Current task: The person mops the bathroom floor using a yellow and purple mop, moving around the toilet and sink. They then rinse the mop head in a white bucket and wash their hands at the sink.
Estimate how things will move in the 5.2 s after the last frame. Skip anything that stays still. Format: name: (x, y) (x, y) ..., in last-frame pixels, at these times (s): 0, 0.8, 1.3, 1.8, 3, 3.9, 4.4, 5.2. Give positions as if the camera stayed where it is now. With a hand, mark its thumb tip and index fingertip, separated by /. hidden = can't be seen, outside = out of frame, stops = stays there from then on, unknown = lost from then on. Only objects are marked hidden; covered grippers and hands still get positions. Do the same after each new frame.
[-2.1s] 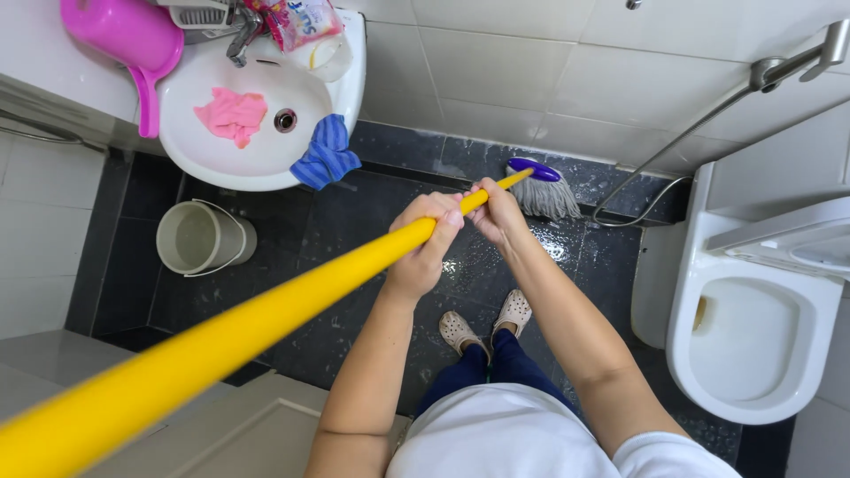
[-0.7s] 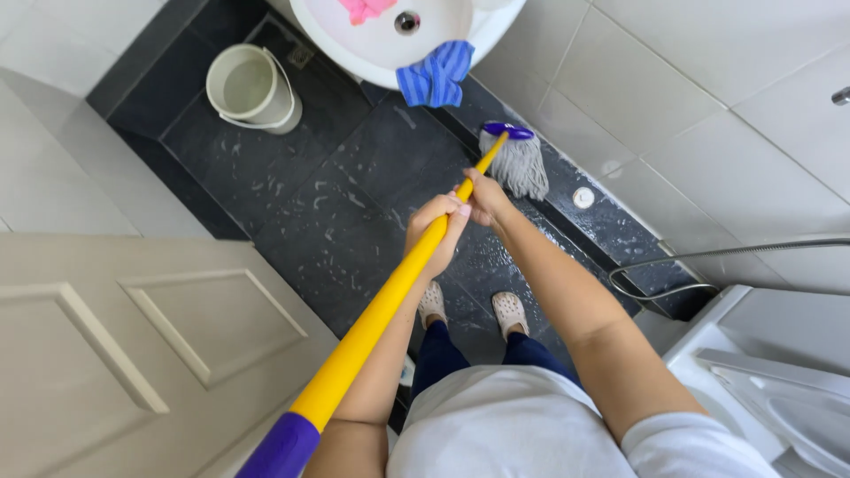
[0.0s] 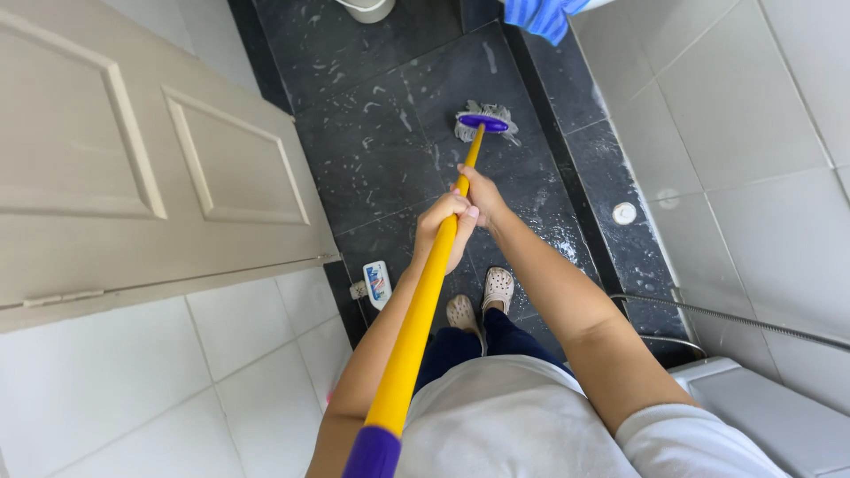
yellow and purple string mop: (448, 232) (407, 287) (403, 237) (409, 170) (299, 373) (317, 248) (262, 442) (263, 349)
left hand: (475, 209)/(467, 217) (369, 428)/(362, 404) (381, 334)/(362, 344) (387, 208)/(386, 223) outside (303, 317)/(299, 329) outside (256, 446)/(246, 467)
right hand: (460, 165)/(457, 175) (420, 254)/(425, 239) (409, 209)/(420, 201) (430, 179)/(420, 144) (322, 330)/(315, 325) (356, 257)/(339, 228) (300, 417)/(283, 400) (311, 332)/(300, 333)

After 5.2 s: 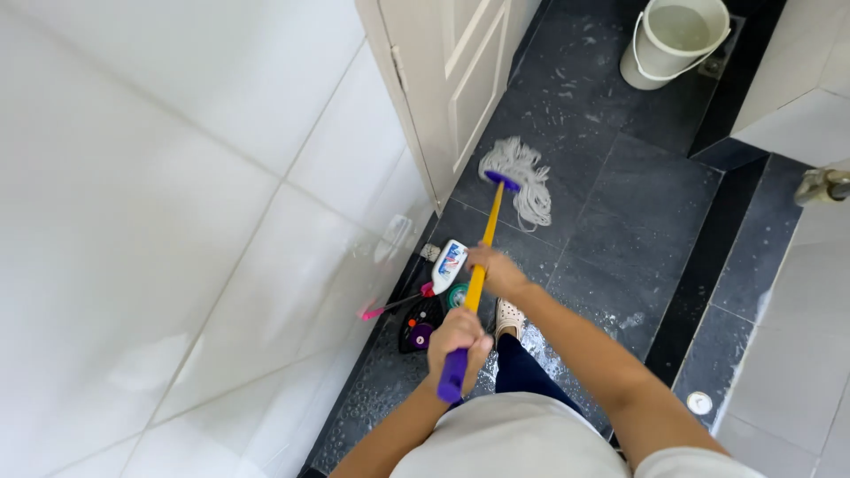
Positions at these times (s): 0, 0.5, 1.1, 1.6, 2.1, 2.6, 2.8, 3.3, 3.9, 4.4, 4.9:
yellow and purple string mop: (482, 259) (551, 185) (466, 272) (416, 312) (534, 159) (620, 53) (638, 18) outside outside outside outside
left hand: (491, 340)/(473, 348) (568, 225)/(564, 229) (464, 341)/(454, 350) (400, 398)/(381, 402) (538, 220)/(528, 226) (651, 59)/(644, 66) (683, 10)/(674, 18) outside outside outside outside
right hand: (476, 272)/(471, 265) (538, 212)/(540, 179) (455, 275)/(464, 249) (411, 310)/(417, 303) (507, 192)/(512, 186) (588, 108)/(593, 80) (593, 66)/(599, 60) outside outside outside outside

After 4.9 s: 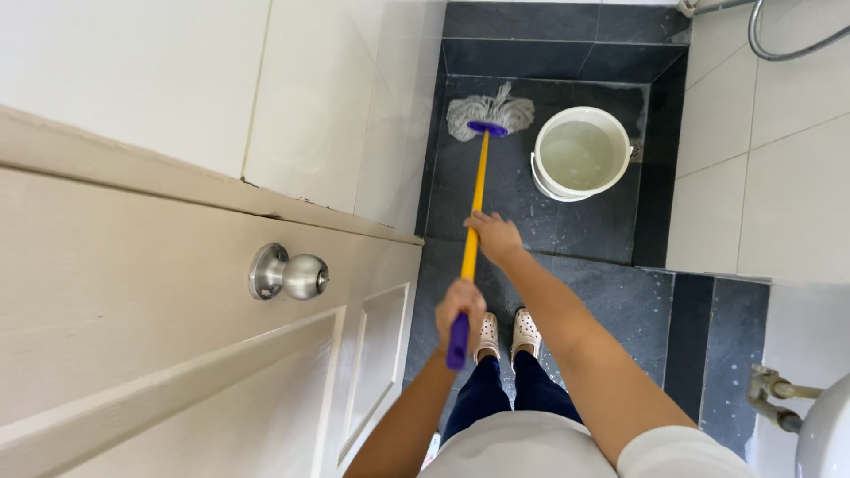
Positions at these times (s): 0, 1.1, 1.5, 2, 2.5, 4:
yellow and purple string mop: (474, 226) (575, 455) (728, 379) (621, 243) (684, 224) (679, 332)
left hand: (477, 298)/(472, 305) outside outside/(812, 456) (656, 275)/(672, 274) (772, 229)/(768, 228) (750, 444)/(735, 429)
right hand: (476, 235)/(466, 223) (535, 404)/(532, 384) (710, 383)/(727, 369) (556, 259)/(576, 244) (624, 221)/(640, 204) (642, 308)/(633, 302)

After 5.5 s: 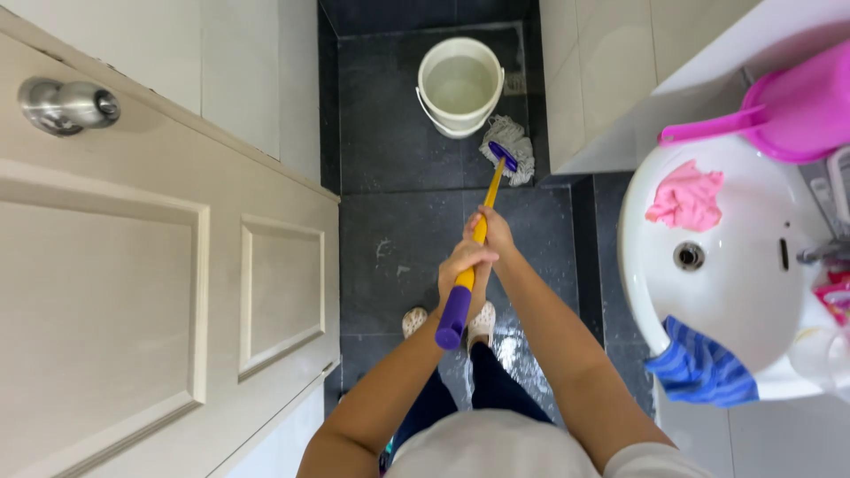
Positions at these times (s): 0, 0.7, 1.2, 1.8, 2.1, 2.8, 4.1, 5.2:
yellow and purple string mop: (481, 228) (461, 306) (463, 266) (478, 215) (419, 194) (307, 128) outside outside
left hand: (491, 255)/(494, 256) (451, 368)/(459, 372) (452, 334)/(458, 334) (482, 251)/(487, 251) (411, 224)/(420, 213) (260, 93)/(273, 88) outside outside
right hand: (479, 205)/(481, 218) (464, 281)/(459, 290) (467, 259)/(461, 266) (494, 223)/(504, 192) (446, 220)/(452, 174) (349, 139)/(342, 129) (331, 33)/(328, 41) outside

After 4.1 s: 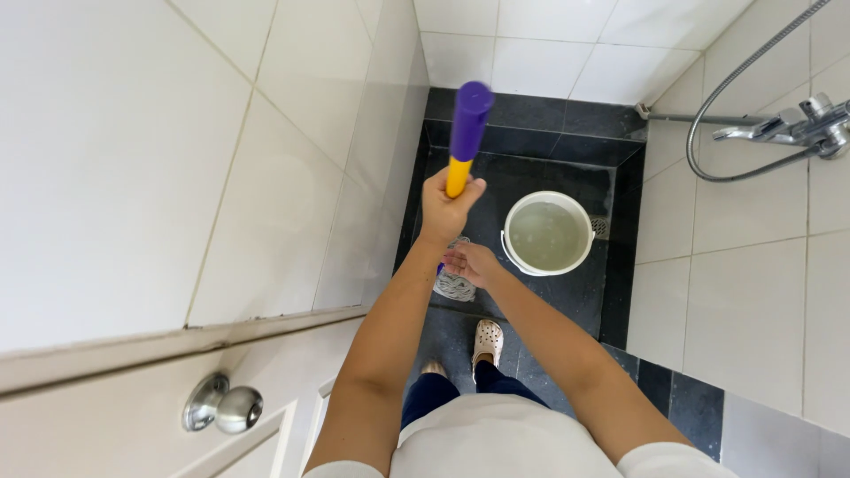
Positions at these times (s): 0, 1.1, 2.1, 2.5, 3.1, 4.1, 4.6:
yellow and purple string mop: (456, 183) (438, 175) (518, 258) (467, 272) (547, 274) (488, 276) (421, 309)
left hand: (476, 177)/(468, 184) (448, 300)/(401, 292) (562, 365)/(537, 344) (469, 351)/(451, 359) (554, 366)/(535, 362) (493, 339)/(486, 339) (430, 377)/(416, 377)
right hand: (457, 244)/(450, 244) (480, 130)/(465, 124) (511, 205)/(516, 210) (469, 229)/(474, 236) (543, 231)/(546, 237) (483, 237)/(485, 241) (413, 265)/(417, 269)

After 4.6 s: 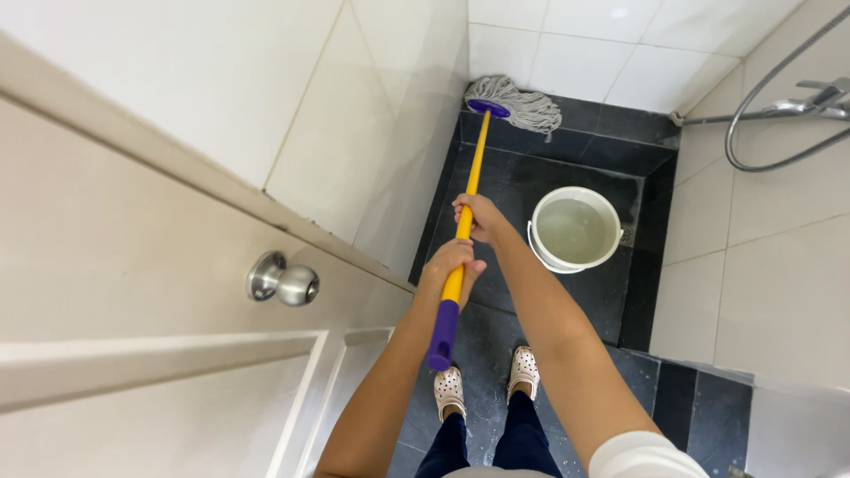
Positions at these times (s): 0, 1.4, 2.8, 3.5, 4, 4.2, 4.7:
yellow and purple string mop: (465, 223) (501, 276) (745, 245) (827, 185) (802, 168) stops
left hand: (479, 260)/(466, 258) (541, 315)/(523, 308) outside outside outside outside outside
right hand: (453, 200)/(457, 203) (480, 324)/(486, 295) (809, 229)/(808, 232) (800, 319)/(808, 308) outside outside outside

